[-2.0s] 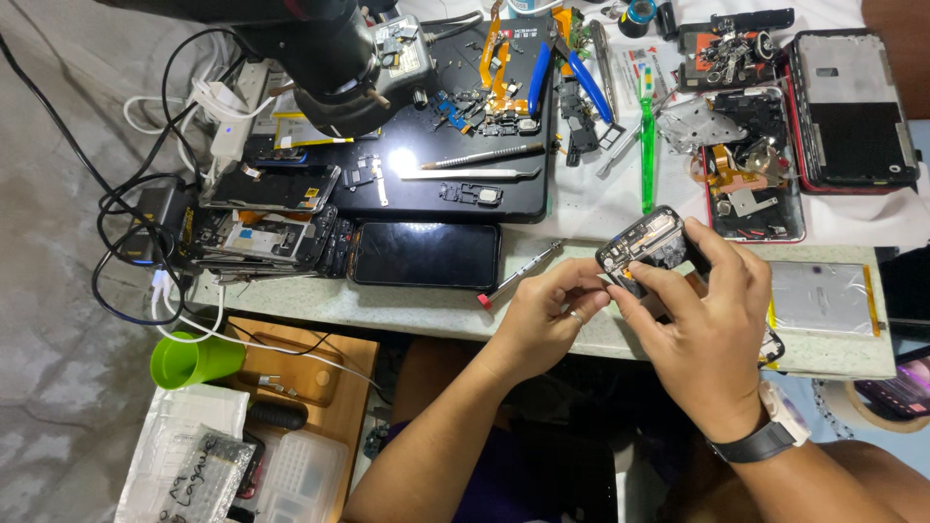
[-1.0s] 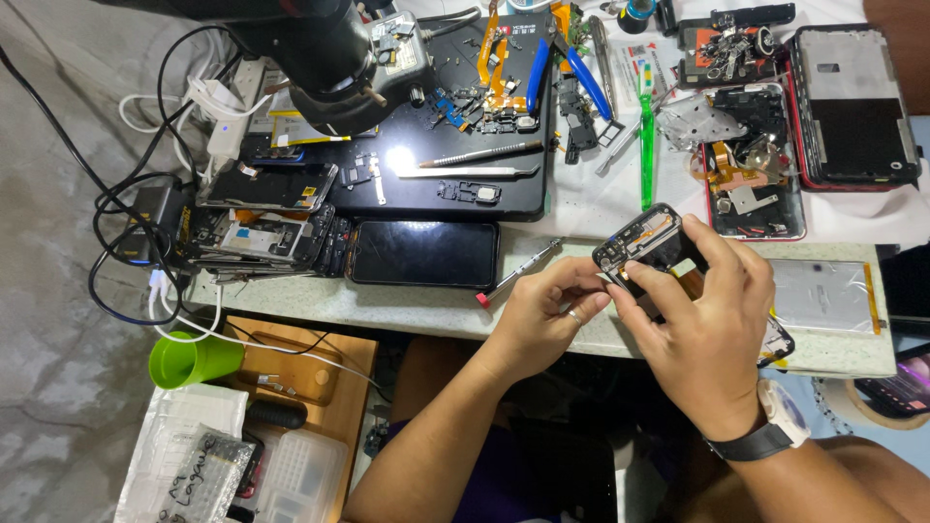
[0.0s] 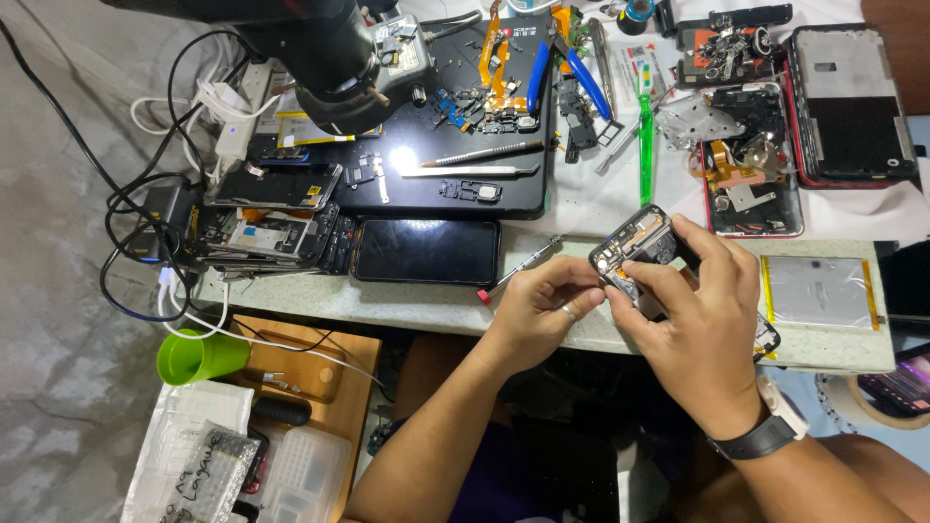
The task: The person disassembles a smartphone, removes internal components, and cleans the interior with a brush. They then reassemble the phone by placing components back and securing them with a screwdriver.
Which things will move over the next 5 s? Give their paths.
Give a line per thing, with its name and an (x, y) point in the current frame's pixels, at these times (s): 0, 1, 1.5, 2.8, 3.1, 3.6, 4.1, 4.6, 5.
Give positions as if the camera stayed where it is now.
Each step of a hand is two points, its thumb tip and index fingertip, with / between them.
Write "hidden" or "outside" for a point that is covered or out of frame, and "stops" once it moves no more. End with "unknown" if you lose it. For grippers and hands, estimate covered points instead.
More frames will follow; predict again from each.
opened smartphone chassis: (666, 270) (653, 275) (661, 283) (608, 327) (632, 315) (654, 303) (649, 298) (683, 288) (670, 279)
green toothbrush: (645, 135) (645, 135) (645, 135) (645, 135) (645, 135) (645, 135) (647, 94) (636, 105) (551, 287)
left hand: (600, 296)/(607, 275) (596, 299)/(595, 297) (585, 283)/(587, 256) (588, 309)/(566, 270) (579, 332)/(559, 287) (498, 223)/(502, 213) (660, 153)/(642, 129) (594, 160)/(606, 115) (500, 317)/(511, 291)
right hand: (616, 293)/(632, 265) (612, 300)/(629, 275) (610, 312)/(614, 291) (639, 305)/(625, 259) (635, 328)/(645, 299) (666, 312)/(669, 305) (654, 307)/(663, 301) (672, 287)/(688, 272) (663, 274)/(676, 265)

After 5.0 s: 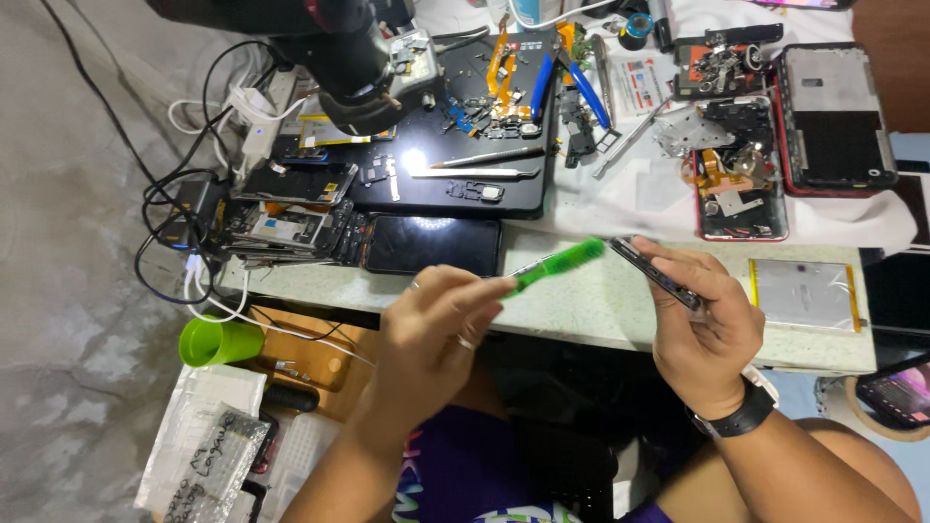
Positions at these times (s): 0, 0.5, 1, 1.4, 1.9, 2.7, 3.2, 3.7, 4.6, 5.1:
green toothbrush: (541, 272) (572, 299) (562, 282) (587, 299) (576, 298) (605, 294) (599, 297) (606, 307) (607, 289) (615, 289)
left hand: (496, 303)/(506, 278) (518, 327)/(562, 299) (511, 320)/(554, 287) (532, 327)/(562, 300) (524, 323)/(553, 295) (571, 312)/(572, 314) (567, 315)/(570, 311) (575, 319)/(573, 316) (581, 312)/(576, 307) (582, 313)/(588, 307)
right hand: (652, 271)/(663, 262) (647, 273)/(653, 267) (651, 276)/(657, 268) (650, 280)/(662, 272) (653, 283)/(662, 274) (650, 282)/(664, 278) (648, 286)/(656, 280) (650, 285)/(651, 270) (656, 280)/(673, 266) (658, 281)/(673, 271)

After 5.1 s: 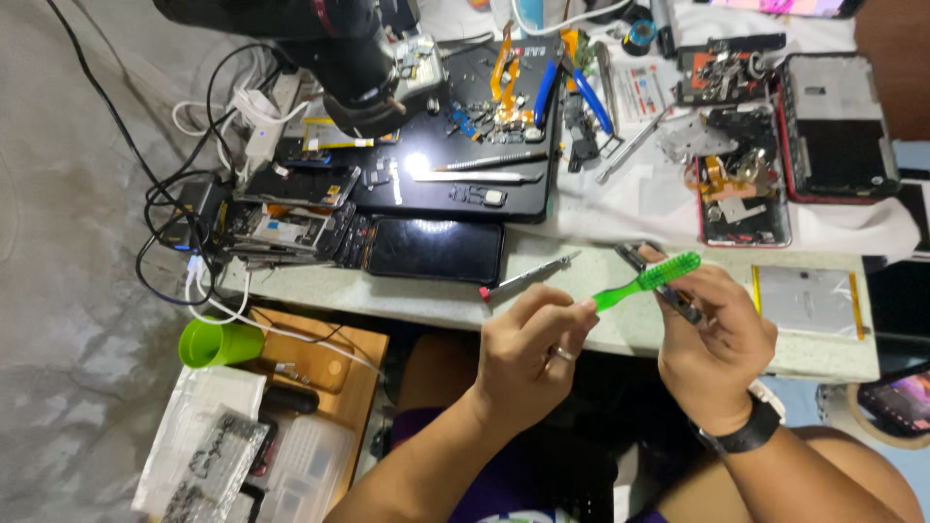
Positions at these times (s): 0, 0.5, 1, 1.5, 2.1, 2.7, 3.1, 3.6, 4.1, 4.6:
green toothbrush: (619, 293) (626, 292) (628, 301) (618, 289) (598, 275) (630, 303) (565, 259) (552, 245) (544, 260) (577, 292)
left hand: (585, 318)/(592, 312) (594, 318)/(595, 307) (592, 320)/(593, 313) (587, 314)/(585, 309) (565, 306)/(563, 300) (591, 323)/(593, 315) (541, 280)/(535, 284) (541, 270)/(535, 278) (516, 301)/(527, 295) (517, 296)/(525, 313)

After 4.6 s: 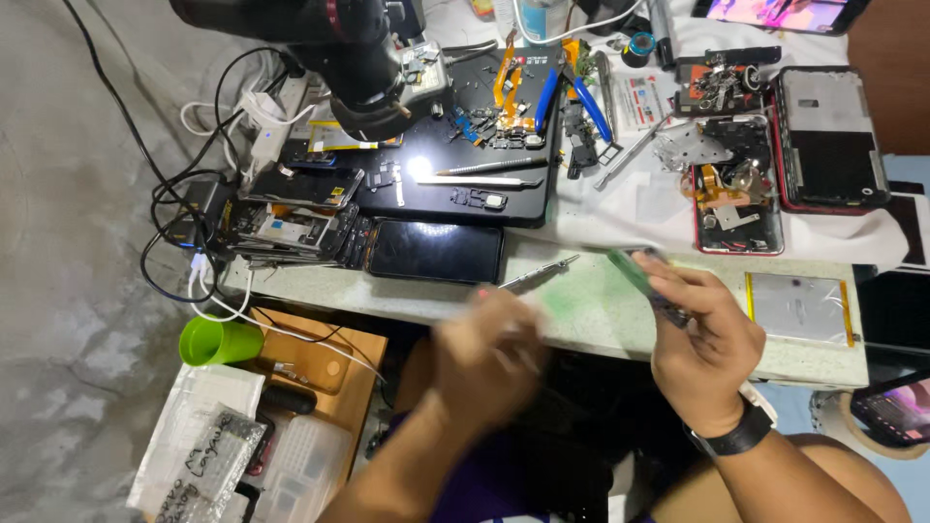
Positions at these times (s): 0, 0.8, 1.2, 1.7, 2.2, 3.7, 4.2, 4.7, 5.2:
opened smartphone chassis: (652, 289) (647, 316) (646, 311) stops
green toothbrush: (570, 302) (504, 280) (503, 299) (546, 315) (519, 356) (547, 322) (550, 316) (521, 295) (552, 254)
left hand: (511, 306)/(519, 322) (497, 305)/(489, 289) (486, 332)/(490, 303) (515, 347)/(527, 321) (494, 375)/(502, 367) (524, 347)/(533, 331) (529, 341)/(536, 327) (503, 318)/(509, 303) (555, 293)/(550, 276)
right hand: (654, 298)/(657, 288) (574, 345)/(578, 307) (577, 334)/(573, 298) (579, 329)/(591, 310) (581, 330)/(596, 313) (583, 322)/(601, 306) (584, 324)/(602, 308) (580, 323)/(604, 293) (582, 325)/(593, 307)

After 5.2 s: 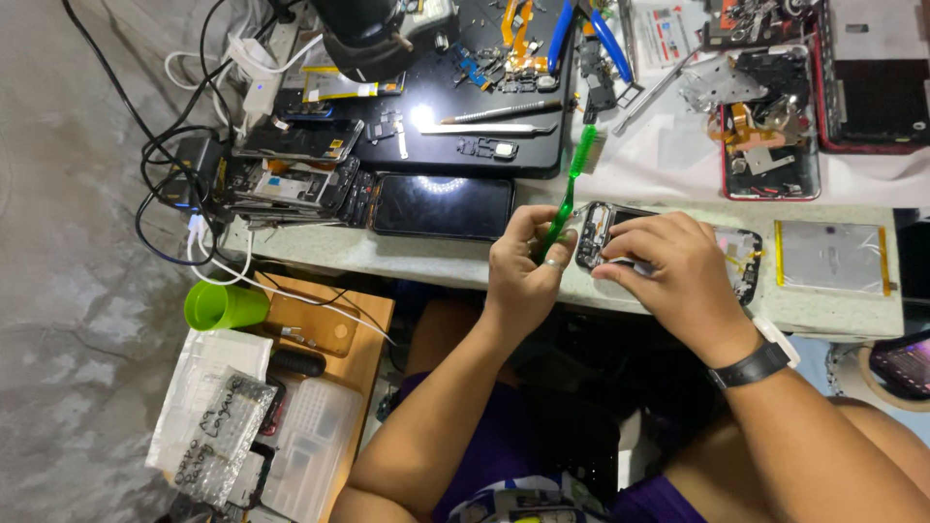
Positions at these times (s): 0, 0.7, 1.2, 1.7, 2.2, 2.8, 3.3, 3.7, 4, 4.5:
green toothbrush: (568, 196) (595, 195) (596, 194) (599, 193) (576, 185) (577, 178) (568, 180) (575, 186) (597, 201) (476, 78)
left hand: (571, 239)/(565, 221) (594, 242)/(571, 235) (594, 244)/(571, 234) (591, 245)/(574, 232) (584, 244)/(563, 235) (587, 241)/(562, 236) (582, 234)/(558, 230) (580, 243)/(565, 238) (592, 240)/(594, 222) (447, 102)/(468, 90)
right hand: (599, 274)/(612, 255) (603, 273)/(604, 249) (602, 275)/(605, 256) (603, 278)/(605, 258) (614, 283)/(606, 253) (624, 279)/(620, 267) (599, 271)/(602, 246) (603, 283)/(603, 263) (597, 277)/(598, 254) (597, 288)/(596, 275)

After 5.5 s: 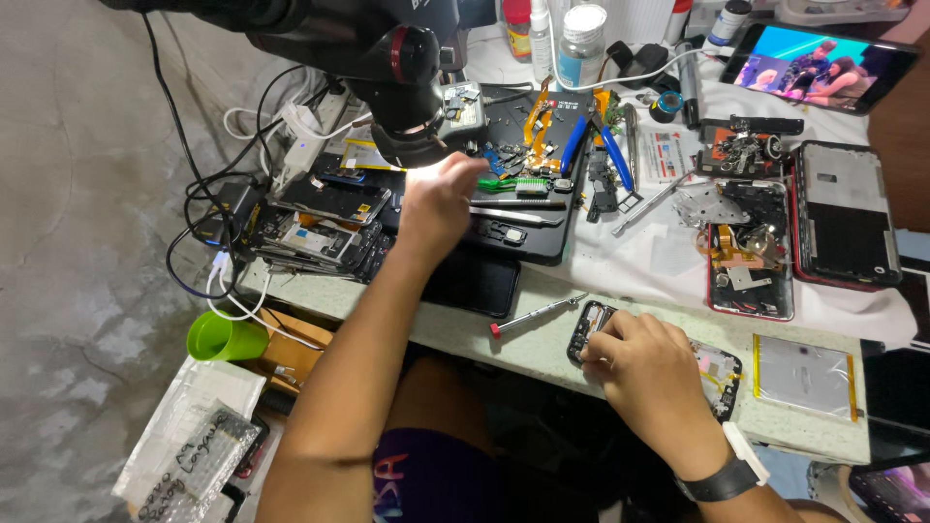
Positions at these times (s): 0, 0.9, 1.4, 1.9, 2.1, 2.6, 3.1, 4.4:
black phone speaker module: (501, 232) (533, 271) (567, 322) (554, 323) (574, 328) (604, 319) (604, 396) (587, 336)
left hand: (469, 181)/(485, 169) (517, 277)/(537, 265) (557, 310)/(557, 293) (552, 307)/(557, 291) (568, 313)/(579, 292) (583, 314)/(581, 299) (581, 431)/(593, 409) (578, 370)/(583, 350)
right hand: (589, 367)/(591, 354) (685, 306)/(692, 302) (599, 364)/(601, 326) (648, 340)/(651, 324) (608, 377)/(621, 328) (626, 343)/(629, 320) (624, 366)/(622, 353) (597, 394)/(610, 304)

